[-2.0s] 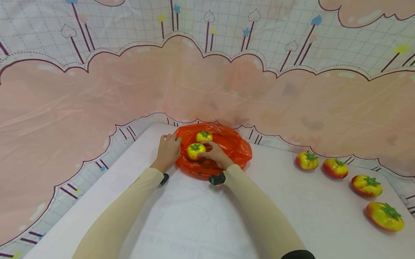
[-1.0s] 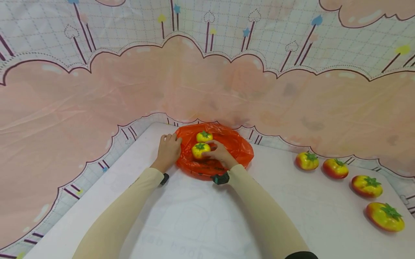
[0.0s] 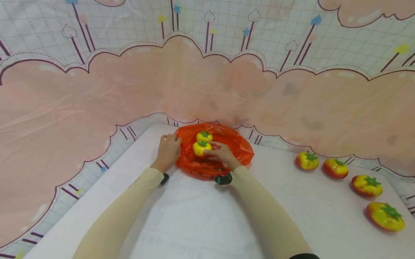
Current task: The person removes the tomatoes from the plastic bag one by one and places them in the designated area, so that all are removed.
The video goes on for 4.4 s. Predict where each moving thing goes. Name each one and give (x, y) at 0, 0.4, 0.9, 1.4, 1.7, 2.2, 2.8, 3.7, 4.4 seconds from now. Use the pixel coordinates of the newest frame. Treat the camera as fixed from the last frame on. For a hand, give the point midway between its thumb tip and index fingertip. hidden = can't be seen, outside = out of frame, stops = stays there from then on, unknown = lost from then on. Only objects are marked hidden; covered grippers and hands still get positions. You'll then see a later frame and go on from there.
yellow-red tomato: (202, 148) (201, 146) (203, 142) (205, 143) (211, 143) (226, 142) (244, 140) (273, 145) (302, 152)
right hand: (202, 147) (202, 144) (203, 142) (204, 142) (211, 143) (226, 142) (245, 140) (274, 143) (306, 151)

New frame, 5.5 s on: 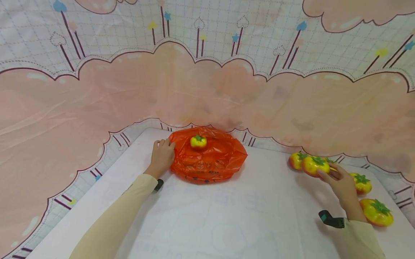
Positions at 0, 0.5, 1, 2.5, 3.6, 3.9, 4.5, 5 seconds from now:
yellow-red tomato: (316, 166) (317, 172) (318, 175) (319, 179) (315, 180) stops
right hand: (320, 166) (322, 172) (322, 176) (323, 175) (276, 136) (257, 131) (231, 128) (217, 125)

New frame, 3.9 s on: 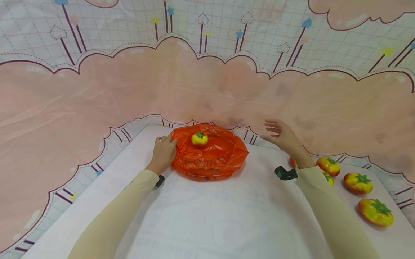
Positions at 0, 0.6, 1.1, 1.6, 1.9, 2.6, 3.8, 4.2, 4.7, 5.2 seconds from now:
right hand: (259, 129) (233, 126) (219, 123) (209, 124) (209, 126) (207, 132) (205, 139) (202, 138) stops

